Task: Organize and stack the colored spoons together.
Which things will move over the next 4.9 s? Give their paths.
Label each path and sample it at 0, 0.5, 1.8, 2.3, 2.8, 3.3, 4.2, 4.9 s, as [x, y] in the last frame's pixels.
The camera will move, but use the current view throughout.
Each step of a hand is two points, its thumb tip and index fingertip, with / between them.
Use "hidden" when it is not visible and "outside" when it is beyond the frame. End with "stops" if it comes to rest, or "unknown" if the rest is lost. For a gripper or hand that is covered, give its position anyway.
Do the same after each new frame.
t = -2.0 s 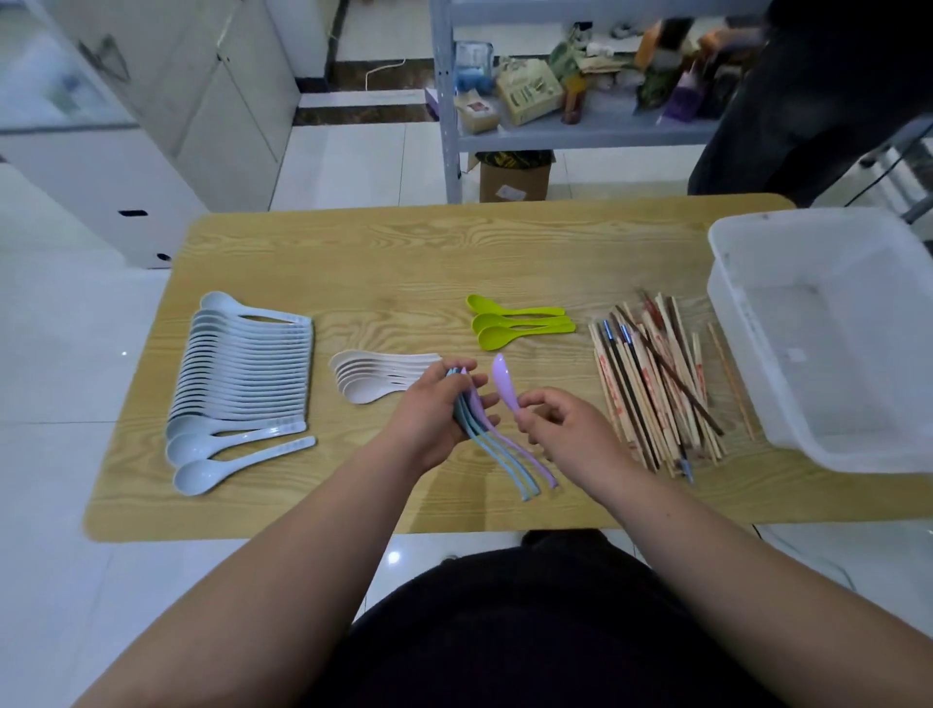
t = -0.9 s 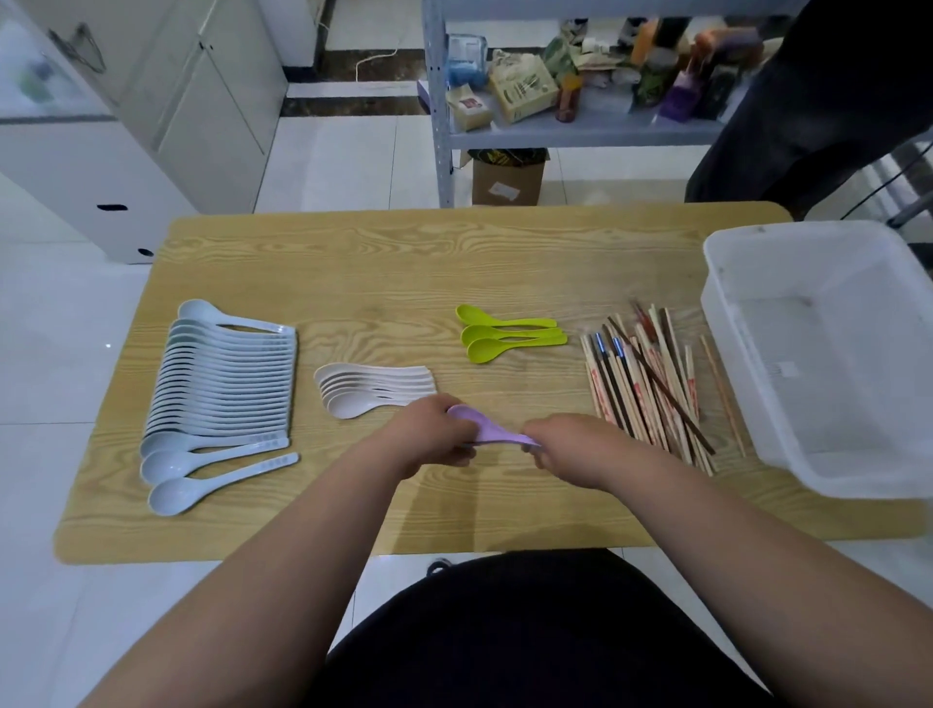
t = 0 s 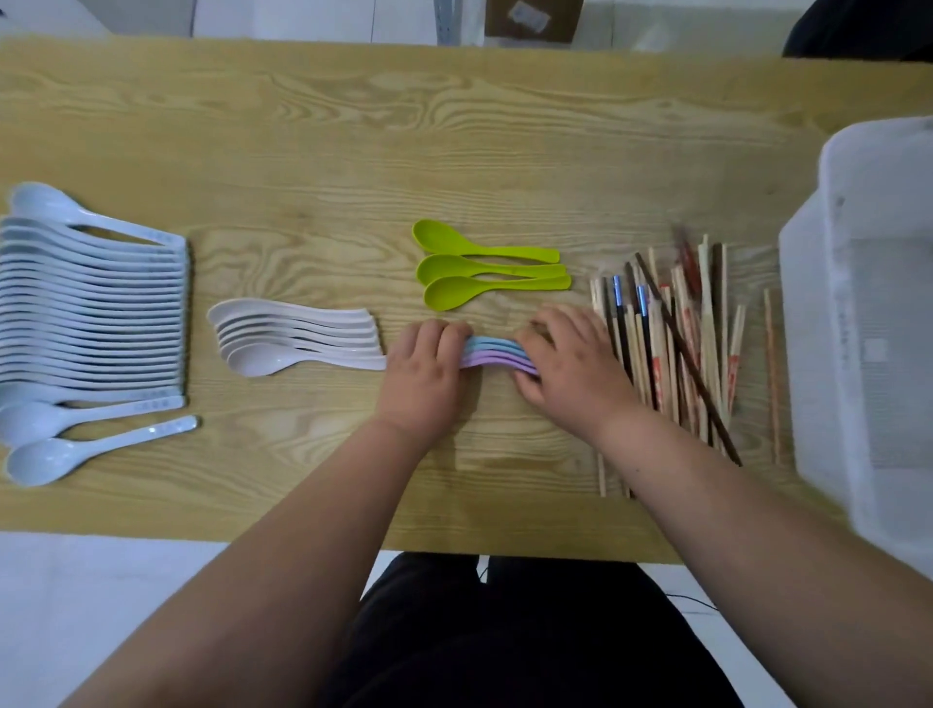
purple plastic spoon: [488, 361] [487, 309] [469, 343] [464, 357] [463, 356] [452, 348] [454, 360] [462, 364]
bunch of blue and purple spoons: [490, 347] [486, 298] [471, 329] [466, 344] [465, 344] [455, 336] [452, 340] [464, 342]
lime green spoons: [484, 267] [477, 260] [472, 311] [467, 328] [467, 326] [459, 319] [453, 317] [456, 311]
left hand: [456, 366]/[463, 333] [468, 317]/[449, 293] [449, 343]/[443, 298] [441, 350]/[432, 314] [447, 354]/[440, 309] [420, 343]/[430, 307] [438, 355]/[426, 293] [554, 690]/[581, 615]
right hand: [519, 372]/[525, 337] [502, 316]/[507, 292] [484, 346]/[506, 301] [481, 359]/[497, 305] [480, 357]/[494, 301] [470, 351]/[489, 304] [470, 371]/[478, 294] [652, 667]/[626, 644]

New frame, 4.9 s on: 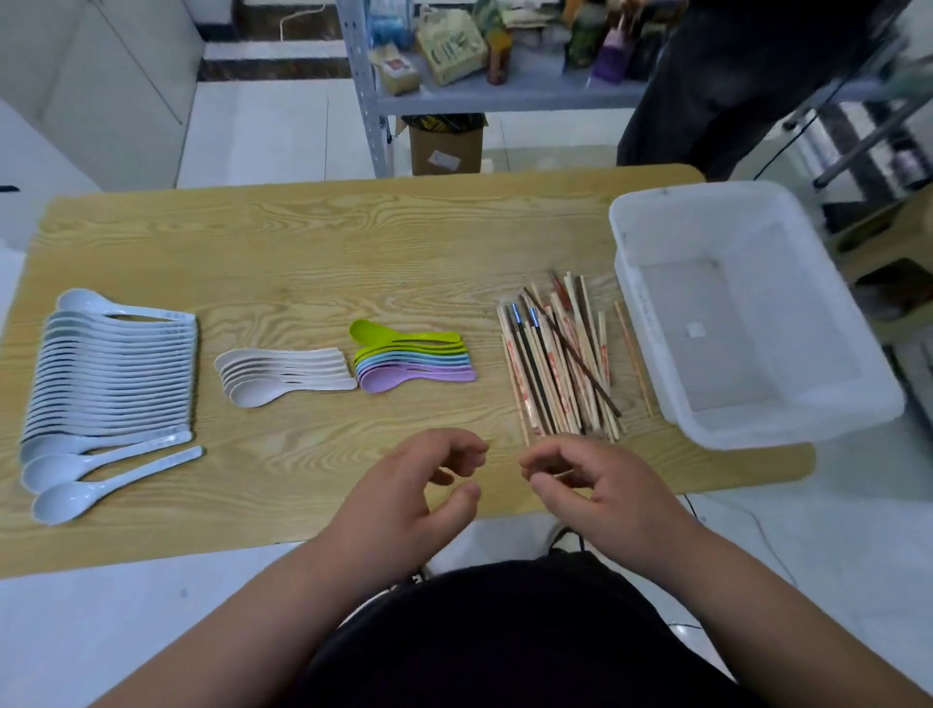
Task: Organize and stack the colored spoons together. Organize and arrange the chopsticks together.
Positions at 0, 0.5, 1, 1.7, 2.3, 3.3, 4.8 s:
bundle of wrapped disposable chopsticks: hidden hidden [541, 353] [534, 361] [537, 366] [492, 416] [499, 413]
left hand: [470, 485]/[484, 448] [652, 430]/[655, 402] [570, 401]/[578, 382] [573, 383]/[539, 380] [553, 389]/[548, 394] [501, 418]/[499, 409] [507, 415]/[508, 404]
right hand: [534, 479]/[516, 468] [696, 424]/[682, 418] [651, 383]/[632, 344] [650, 361]/[636, 327] [650, 366]/[636, 333] [592, 365]/[590, 343] [592, 378]/[608, 363]

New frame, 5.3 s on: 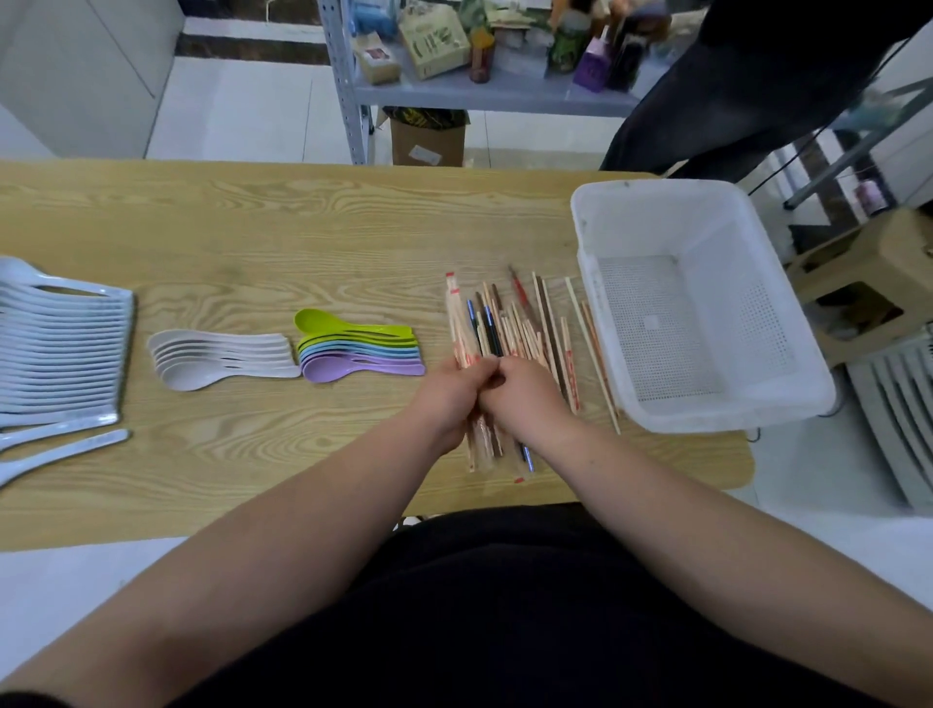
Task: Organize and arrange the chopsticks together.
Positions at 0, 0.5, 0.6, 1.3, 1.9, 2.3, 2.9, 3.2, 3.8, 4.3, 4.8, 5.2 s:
bundle of wrapped disposable chopsticks: [469, 372] [451, 381] [453, 382] [432, 415] [426, 415] [424, 419] [440, 414] [457, 387] [457, 386] [448, 390] [420, 406] [433, 406]
dark brown chopstick: hidden hidden hidden hidden hidden hidden hidden [469, 356] [473, 350] [460, 352] [542, 360] [532, 348]
few wrapped disposable chopsticks: hidden [524, 360] [524, 360] [527, 369] [532, 387] [546, 405] [526, 402] [498, 391] [470, 390] hidden hidden hidden
left hand: [491, 364]/[495, 370] [467, 367]/[464, 373] [468, 371]/[464, 372] [448, 411]/[447, 407] [442, 410]/[443, 404] [441, 412]/[440, 407] [457, 404]/[458, 400] [475, 374]/[485, 370] [474, 377]/[480, 366] [467, 383]/[469, 376] [439, 393]/[433, 388] [450, 398]/[447, 391]
right hand: [479, 389]/[474, 385] [493, 381]/[498, 394] [530, 374]/[530, 365] [520, 380]/[535, 355] [517, 382]/[527, 376] [525, 390]/[544, 387] [513, 401]/[511, 393] [485, 390]/[482, 375] [478, 371]/[487, 373] [468, 390]/[473, 386] [556, 392]/[551, 385] [513, 373]/[530, 370]

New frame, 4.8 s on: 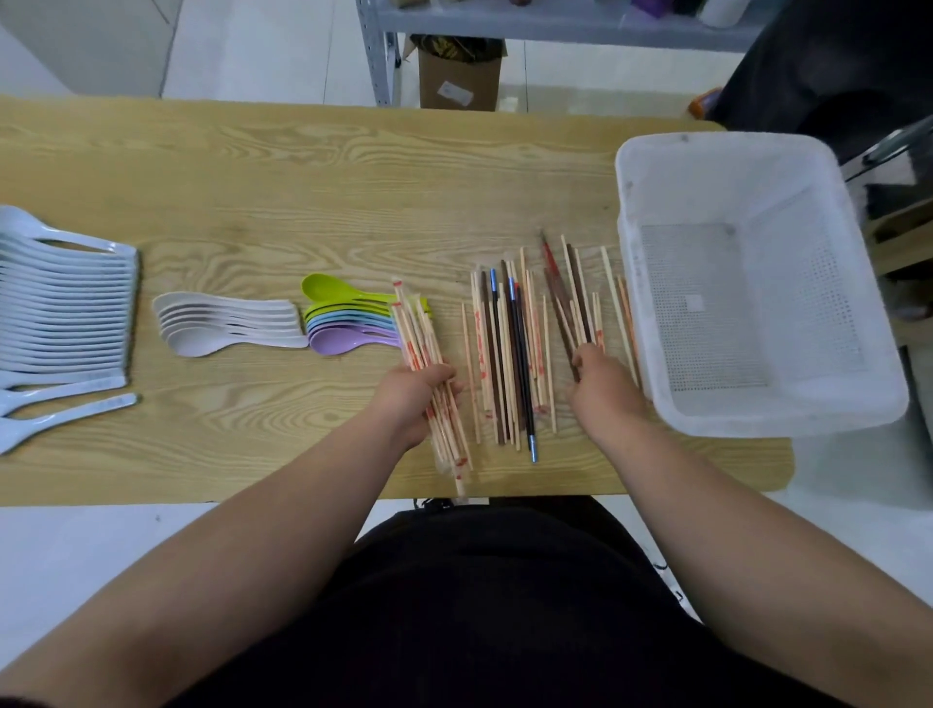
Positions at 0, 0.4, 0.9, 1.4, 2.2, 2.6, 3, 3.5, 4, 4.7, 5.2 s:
bundle of wrapped disposable chopsticks: [432, 387] [446, 387] [446, 389] [436, 395] [436, 399] [428, 397] [430, 390] [447, 376] [473, 381] [516, 340] [452, 313]
few wrapped disposable chopsticks: [535, 343] [535, 343] [530, 335] [526, 343] [529, 348] [532, 357] [530, 369] [535, 383] [549, 383] [539, 363] hidden
left hand: [452, 375]/[446, 367] [465, 379]/[462, 371] [463, 386]/[463, 378] [459, 389]/[456, 384] [459, 391]/[455, 385] [448, 394]/[449, 390] [452, 383]/[452, 377] [470, 371]/[470, 365] [495, 377]/[492, 374] [533, 329]/[535, 333] [472, 296]/[468, 298]
right hand: [580, 379]/[576, 371] [534, 355]/[554, 352] [528, 362]/[549, 343] [515, 366]/[548, 337] [529, 375]/[543, 359] [553, 395]/[547, 381] [533, 401]/[543, 405] [537, 414]/[555, 414] [554, 409]/[565, 411] [535, 396]/[547, 404] [523, 329]/[503, 366]

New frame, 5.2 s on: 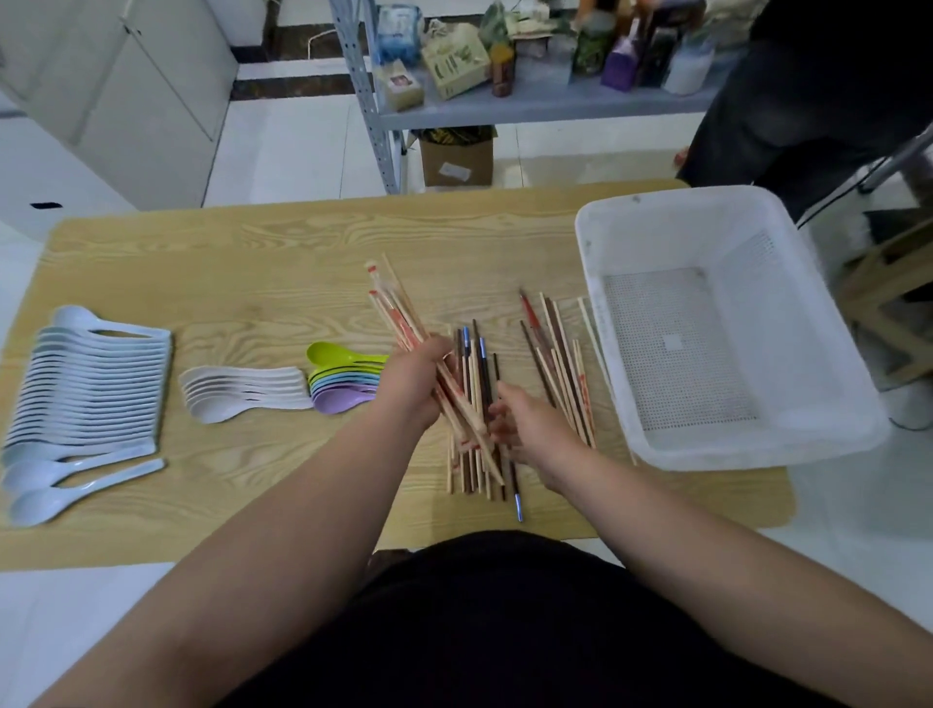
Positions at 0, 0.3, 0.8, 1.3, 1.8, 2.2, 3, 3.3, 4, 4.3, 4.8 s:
bundle of wrapped disposable chopsticks: [432, 368] [421, 370] [399, 397] [438, 417] [431, 419] [418, 422] [422, 418] [426, 424] [395, 416] [410, 422] [442, 411]
pale bamboo chopsticks: hidden hidden [477, 420] [493, 418] [500, 422] [499, 421] [495, 421] [495, 418] [450, 427] [456, 423] [474, 429]
black chopsticks with blue tips: [500, 423] [498, 421] [495, 417] [506, 421] [510, 423] [505, 412] [504, 414] [503, 415] [478, 410] stops
left hand: [450, 352]/[443, 354] [449, 370]/[443, 370] [422, 410]/[410, 408] [460, 426]/[436, 417] [450, 423]/[438, 420] [442, 429]/[437, 426] [444, 426]/[441, 415] [451, 428]/[444, 417] [422, 425]/[414, 423] [432, 434]/[412, 429] [463, 433]/[432, 419]
right hand: [494, 378]/[484, 413] [489, 383]/[447, 412] [470, 436]/[487, 427] [493, 435]/[507, 420] [501, 439]/[512, 416] [514, 439]/[513, 421] [513, 451]/[514, 452] [514, 444]/[515, 443] [453, 428]/[453, 422] [469, 440]/[472, 427] [480, 447]/[485, 424]

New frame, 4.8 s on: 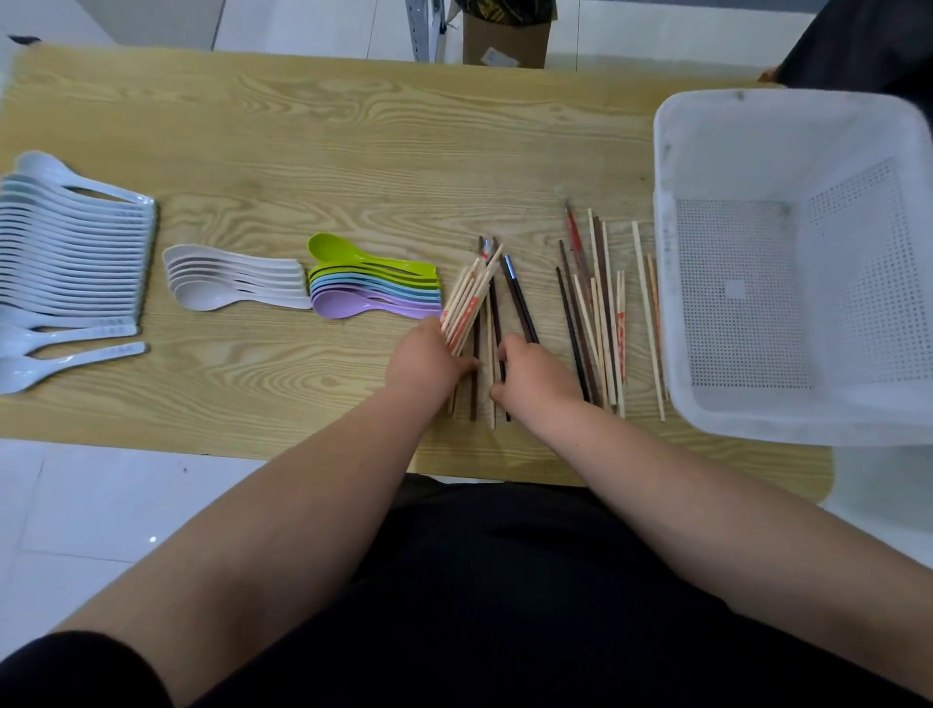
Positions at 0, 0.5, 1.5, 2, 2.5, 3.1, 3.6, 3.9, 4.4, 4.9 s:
bundle of wrapped disposable chopsticks: [456, 333] [452, 331] [424, 309] [430, 330] [420, 341] [425, 356] [435, 341] [449, 337] [429, 337] [433, 340]
pale bamboo chopsticks: [490, 358] [499, 372] [465, 323] [454, 339] hidden hidden hidden hidden hidden hidden
wrapped pair of chopsticks: [621, 342] [621, 342] [621, 342] [621, 342] [584, 338] [557, 352] [533, 343] [472, 346] [445, 348] [449, 349]
pale wooden chopstick: hidden hidden hidden hidden hidden hidden hidden [531, 292] [534, 321] [535, 318]
left hand: [477, 360]/[445, 340] [450, 362]/[432, 343] [457, 327]/[457, 315] [460, 343]/[462, 334] [446, 351]/[442, 336] [450, 370]/[443, 352] [462, 353]/[456, 338] [476, 341]/[476, 333] [452, 345]/[444, 332] [458, 348]/[449, 337]
right hand: [494, 378]/[503, 354] [487, 380]/[506, 370] [451, 345]/[460, 342] [458, 348]/[456, 351] [545, 376]/[568, 334] [551, 357]/[557, 339] [520, 351]/[534, 341] [457, 362]/[478, 350] [542, 367]/[544, 355] [526, 362]/[534, 358]

